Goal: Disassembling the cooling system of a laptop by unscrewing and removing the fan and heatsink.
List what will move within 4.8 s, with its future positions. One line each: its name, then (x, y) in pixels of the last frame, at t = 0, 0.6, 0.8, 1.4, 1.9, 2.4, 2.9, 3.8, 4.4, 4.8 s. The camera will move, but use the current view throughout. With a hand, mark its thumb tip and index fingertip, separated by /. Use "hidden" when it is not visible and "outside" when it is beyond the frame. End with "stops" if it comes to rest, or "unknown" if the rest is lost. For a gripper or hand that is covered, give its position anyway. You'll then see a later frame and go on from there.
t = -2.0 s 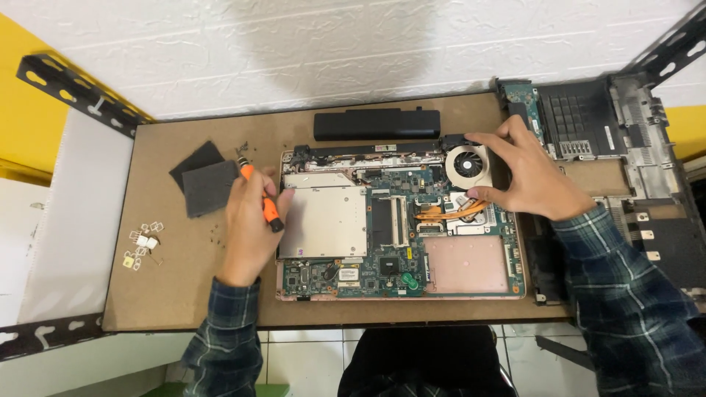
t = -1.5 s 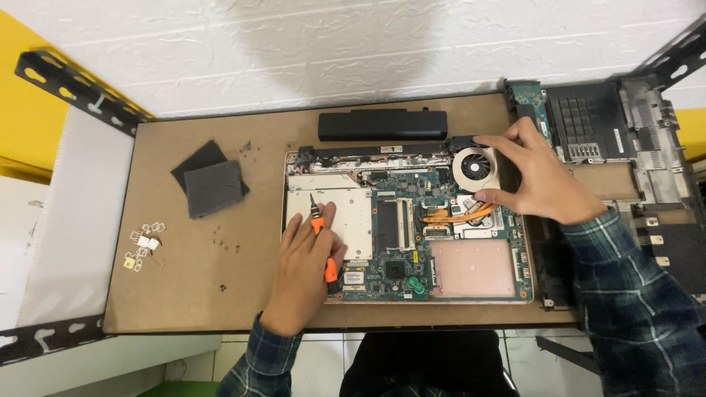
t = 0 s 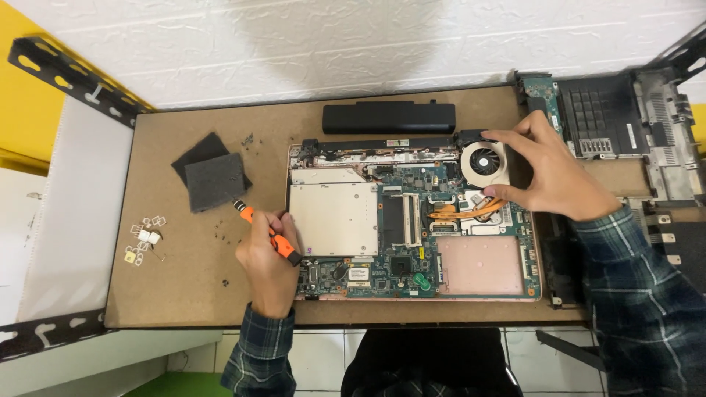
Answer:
orange and black screwdriver: (266, 230) (271, 234) (272, 234) (272, 224) (271, 227) (271, 229) (273, 230) (266, 224) (231, 230) (229, 230)
silver optical drive: (334, 214) (334, 214) (334, 214) (334, 214) (334, 214) (334, 214) (334, 214) (332, 216) (297, 212) (297, 213)
left hand: (283, 215)/(282, 236) (283, 217)/(281, 237) (283, 218)/(282, 238) (277, 223)/(283, 228) (276, 237)/(284, 232) (280, 216)/(280, 233) (271, 237)/(285, 234) (281, 215)/(272, 224) (241, 217)/(239, 230) (242, 218)/(237, 231)
right hand: (488, 197)/(484, 134) (488, 197)/(483, 135) (489, 197)/(484, 135) (488, 198)/(483, 135) (489, 197)/(484, 135) (466, 266)/(472, 214) (427, 337)/(448, 268) stops

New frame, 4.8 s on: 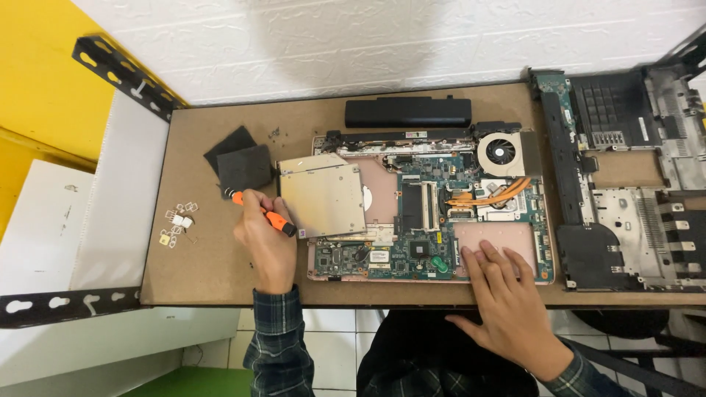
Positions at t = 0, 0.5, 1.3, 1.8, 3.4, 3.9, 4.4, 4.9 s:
orange and black screwdriver: (260, 211) (262, 210) (156, 201) (137, 177) (179, 165) (280, 215) (219, 196) (219, 197)
silver optical drive: (322, 197) (326, 198) (246, 172) (214, 152) (238, 155) stops
dark grey foam pad: (244, 169) (244, 169) (244, 169) (244, 169) (244, 169) (244, 169) (244, 169) (240, 185)
left hand: (271, 201)/(268, 212) (289, 199)/(268, 208) (191, 180)/(161, 189) (163, 162)/(138, 173) (193, 159)/(185, 165) (295, 201)/(303, 203) (236, 201)/(223, 195) (223, 195)/(223, 201)
right hand: (442, 319)/(466, 249) (445, 316)/(464, 249) (448, 314)/(465, 250) (448, 314)/(466, 251) (450, 310)/(465, 250) (472, 315)/(481, 277) unknown

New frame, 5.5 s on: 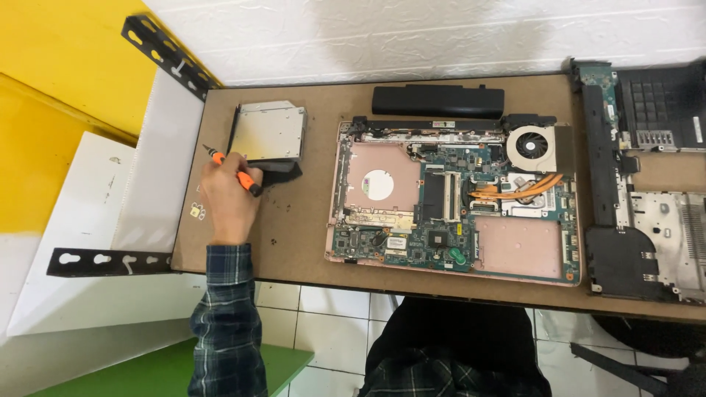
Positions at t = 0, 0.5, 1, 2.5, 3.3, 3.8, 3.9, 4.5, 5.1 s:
orange and black screwdriver: (234, 170) (201, 165) (193, 187) (242, 201) (209, 186) (171, 165) (199, 156) (210, 152) (314, 213)
dark grey foam pad: (268, 167) (232, 132) (230, 137) (543, 241) (541, 246) (539, 246) (539, 246) (536, 246) (533, 245)
thin black foam sheet: (280, 176) (280, 176) (280, 176) (261, 181) (253, 173) (214, 119) (237, 126) (252, 130) (252, 132)
left hand: (247, 171)/(245, 169) (210, 159)/(211, 160) (215, 168)/(213, 168) (255, 196)/(260, 187) (227, 180)/(235, 173) (191, 152)/(192, 140) (214, 161)/(221, 139) (228, 146)/(232, 143) (331, 214)/(338, 199)
right hand: (560, 192)/(569, 170) (547, 191)/(556, 163) (574, 367)/(603, 260) (524, 245)/(533, 223) (522, 246)/(528, 221) (520, 249)/(527, 222) (519, 248)/(528, 221) (518, 247)/(524, 223) (515, 247)/(522, 222)

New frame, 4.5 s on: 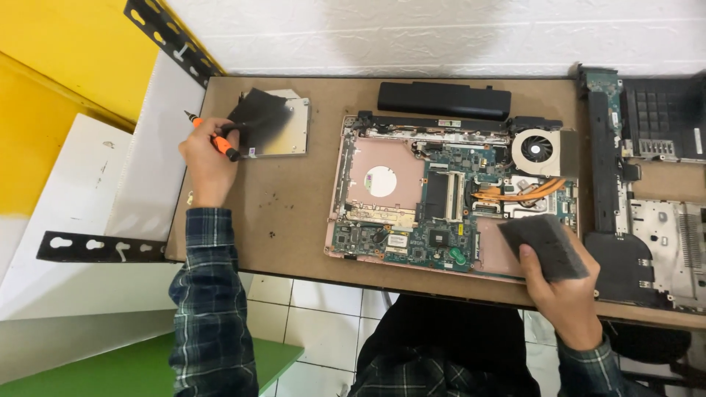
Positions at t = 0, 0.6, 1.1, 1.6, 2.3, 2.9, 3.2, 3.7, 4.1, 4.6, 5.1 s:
orange and black screwdriver: (214, 138) (321, 204) (352, 223) (322, 217) (325, 217) (325, 216) (317, 218) (303, 248) (307, 247) (305, 246) (256, 250)
left hand: (233, 133)/(237, 130) (338, 206)/(346, 191) (354, 223)/(374, 211) (340, 211)/(347, 200) (339, 207)/(348, 201) (339, 207)/(348, 200) (338, 211)/(339, 202) (336, 251)/(331, 228) (336, 249)/(333, 235) (338, 249)/(333, 233) (266, 237)/(273, 224)

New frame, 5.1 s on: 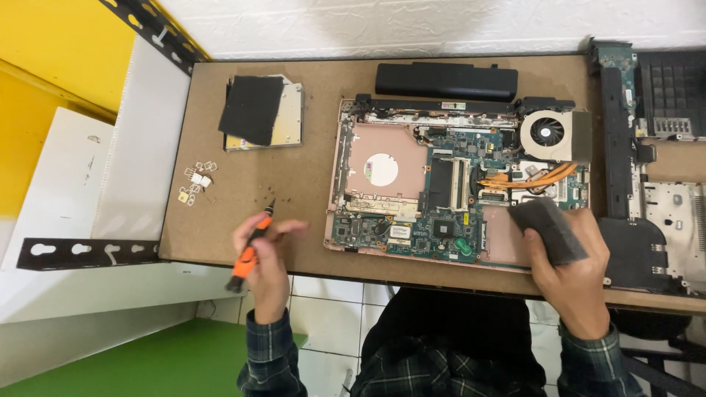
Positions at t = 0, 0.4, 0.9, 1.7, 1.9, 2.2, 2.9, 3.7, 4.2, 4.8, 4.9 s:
orange and black screwdriver: (252, 249) (258, 233) (287, 231) (299, 235) (294, 232) (309, 240) (322, 234) (314, 233) (314, 236) (316, 223) (317, 216)
dark grey foam pad: (549, 229) (546, 231) (540, 241) (518, 249) (512, 247) (513, 248) (502, 265) (525, 260) stops
left hand: (262, 234)/(269, 220) (289, 233)/(290, 229) (315, 234)/(320, 235) (327, 235)/(327, 232) (322, 232)/(334, 232) (339, 239)/(332, 232) (348, 232)/(334, 241) (334, 236)/(338, 231) (340, 236)/(333, 226) stops
right hand: (533, 229)/(543, 207) (529, 231)/(539, 217) (550, 230)/(538, 210) (514, 253)/(517, 222) (506, 274)/(509, 225) (505, 290)/(510, 229) (474, 249)/(474, 232) (307, 242)/(300, 226) (305, 249)/(296, 228) (292, 242)/(294, 231) (297, 231)/(290, 226)

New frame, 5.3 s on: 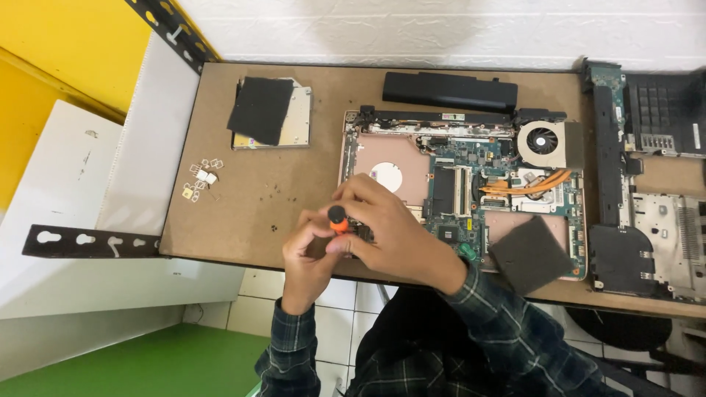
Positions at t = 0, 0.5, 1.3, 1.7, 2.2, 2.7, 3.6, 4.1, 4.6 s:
orange and black screwdriver: (339, 222) (335, 234) (328, 243) (329, 245) (328, 246) (339, 238) (336, 242) (333, 243) (335, 237)
left hand: (354, 241)/(342, 238) (343, 247)/(344, 234) (351, 249)/(340, 242) (344, 250)/(334, 250) (340, 260)/(332, 252) (345, 247)/(339, 242) stops
right hand: (328, 240)/(328, 223) (326, 254)/(314, 236) (322, 253)/(323, 251) (319, 266)/(321, 249) (317, 268)/(318, 251) (321, 261)/(324, 244) (321, 258)/(308, 237) stops

